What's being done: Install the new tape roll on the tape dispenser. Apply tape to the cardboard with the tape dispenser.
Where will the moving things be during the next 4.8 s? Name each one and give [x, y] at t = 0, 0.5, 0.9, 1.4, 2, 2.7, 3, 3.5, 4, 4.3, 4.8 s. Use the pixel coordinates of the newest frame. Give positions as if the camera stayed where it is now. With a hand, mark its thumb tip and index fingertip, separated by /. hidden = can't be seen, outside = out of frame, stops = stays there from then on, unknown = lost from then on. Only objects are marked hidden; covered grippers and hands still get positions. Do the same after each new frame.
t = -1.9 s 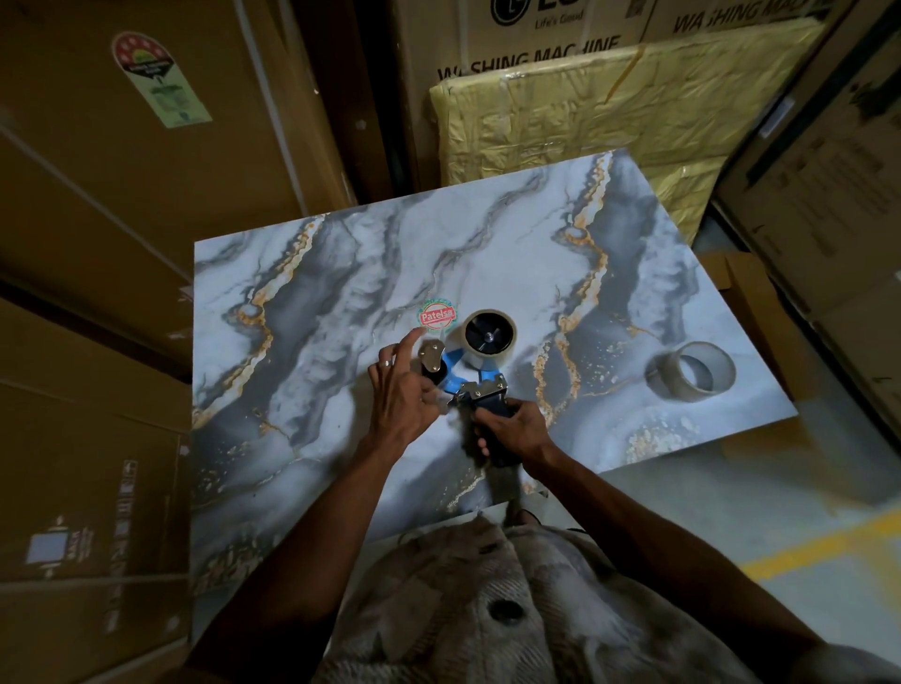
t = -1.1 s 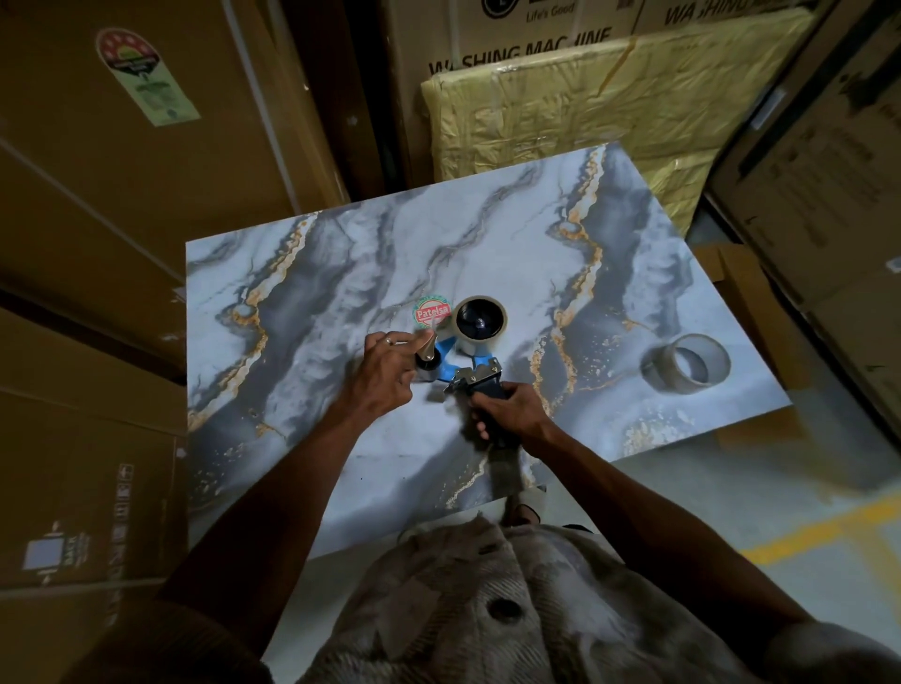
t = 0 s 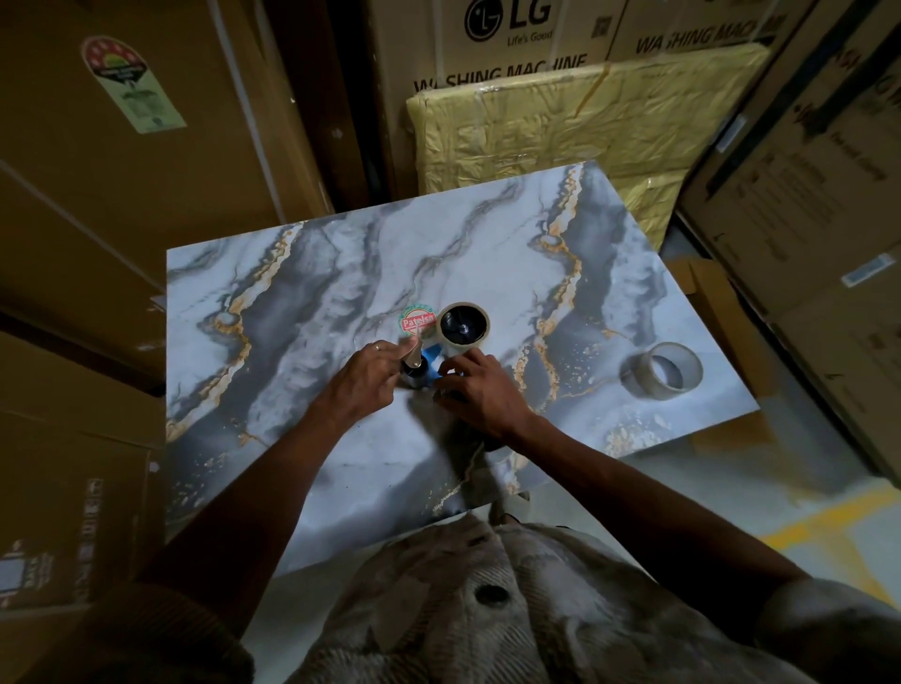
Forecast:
tape dispenser with clear tape roll: [448, 360] [444, 357] [444, 356] [452, 366] [455, 361] [458, 354] [459, 355] [469, 336] [481, 289] [468, 307] [462, 334]
left hand: [386, 374]/[408, 340] [386, 379]/[409, 339] [385, 380]/[408, 345] [388, 386]/[392, 391] [385, 379]/[393, 378] [398, 364]/[396, 364] [398, 372]/[405, 363] [398, 366]/[410, 349] [402, 356]/[401, 336] [416, 376]/[414, 354] [426, 396]/[420, 358]
right hand: [441, 400]/[441, 390] [435, 395]/[439, 387] [431, 388]/[440, 385] [462, 405]/[480, 413] [460, 373]/[461, 383] [469, 363]/[468, 376] [475, 366]/[474, 381] [475, 349]/[478, 360] [474, 310]/[475, 321] [462, 352]/[470, 363] [457, 377]/[482, 383]

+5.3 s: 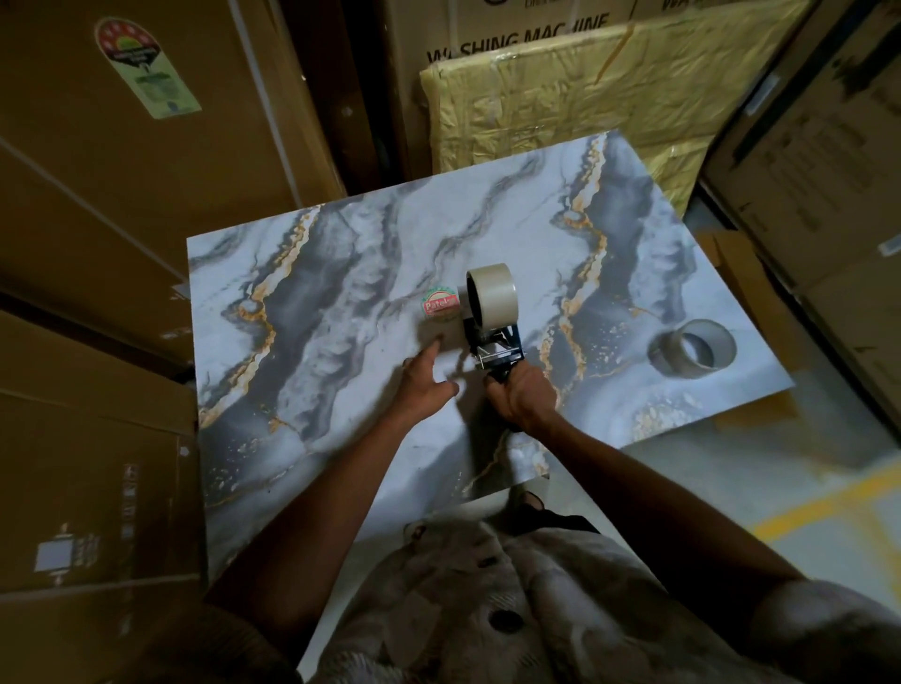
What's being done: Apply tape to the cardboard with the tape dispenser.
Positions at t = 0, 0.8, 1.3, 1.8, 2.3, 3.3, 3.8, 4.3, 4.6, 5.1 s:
tape dispenser with clear tape roll: [494, 331] [525, 417] [526, 414] [524, 417] [534, 443] [557, 499] [555, 511] stops
left hand: [459, 389]/[438, 340] [460, 399]/[452, 348] [479, 445]/[477, 379] [488, 466]/[477, 391] [503, 483]/[481, 412] [489, 518]/[494, 437] [484, 522]/[494, 436] stops
right hand: [487, 376]/[514, 380] [518, 467]/[543, 468] [515, 465]/[545, 467] [509, 466]/[538, 473] [527, 498]/[541, 503] [559, 571]/[566, 580] [567, 592]/[575, 587] [565, 588]/[573, 577] [564, 585]/[573, 574] [573, 595]/[572, 595]

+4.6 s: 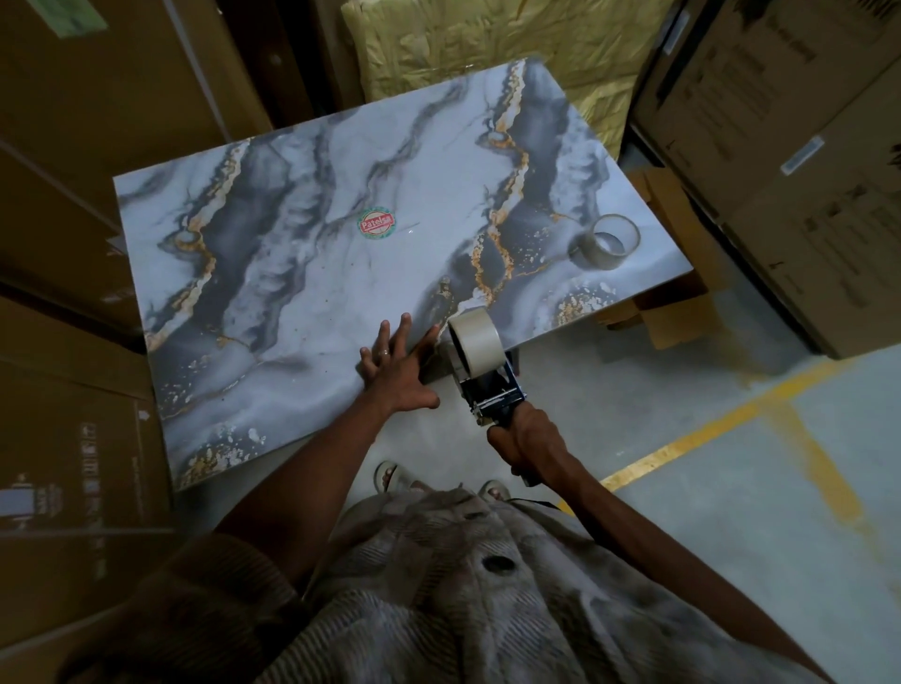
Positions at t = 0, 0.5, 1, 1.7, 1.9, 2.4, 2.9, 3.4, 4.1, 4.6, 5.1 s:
tape dispenser with clear tape roll: [484, 377] [483, 380] [495, 361] [481, 301] [473, 289] [476, 280] [477, 278] [481, 281] [480, 273] [463, 272] [434, 254]
left hand: [430, 408]/[437, 327] [428, 405]/[435, 332] [420, 388]/[426, 332] [398, 318]/[410, 298] [412, 291]/[423, 275] [411, 284]/[411, 275] [410, 297]/[411, 285] [416, 295]/[413, 286] [420, 304]/[426, 280] [406, 283]/[408, 277] [381, 265]/[388, 264]
right hand: [494, 435]/[503, 428] [502, 440]/[503, 444] [499, 394]/[507, 406] [478, 311]/[468, 333] [473, 295]/[456, 310] [471, 281]/[453, 293] [473, 284]/[458, 297] [474, 286]/[459, 299] [471, 279]/[455, 290] [458, 275]/[441, 286] [437, 260]/[417, 269]

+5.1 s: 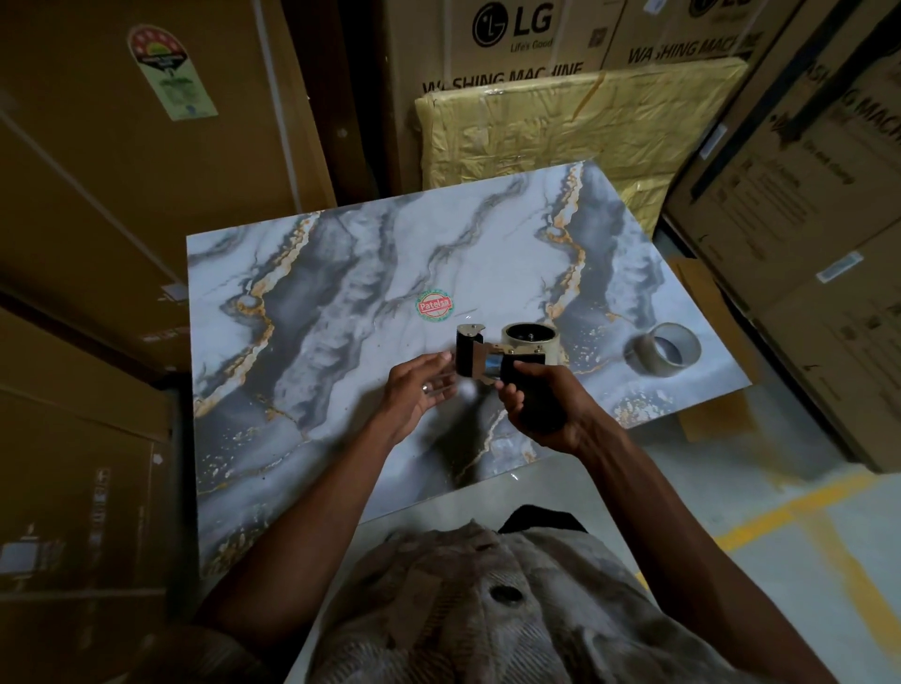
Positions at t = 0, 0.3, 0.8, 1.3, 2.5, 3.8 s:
tape dispenser with clear tape roll: [511, 364] [507, 340] [517, 299] [516, 292] [526, 254] [511, 240]
left hand: [447, 360]/[453, 358] [443, 349]/[445, 344] [447, 309]/[446, 299] [434, 295]/[432, 286] [423, 287]/[430, 278] [445, 317]/[443, 304]
right hand: [512, 369]/[493, 377] [508, 346]/[489, 356] [525, 295]/[509, 307] [525, 290]/[512, 303] [526, 256]/[517, 275] [509, 270]/[523, 276]

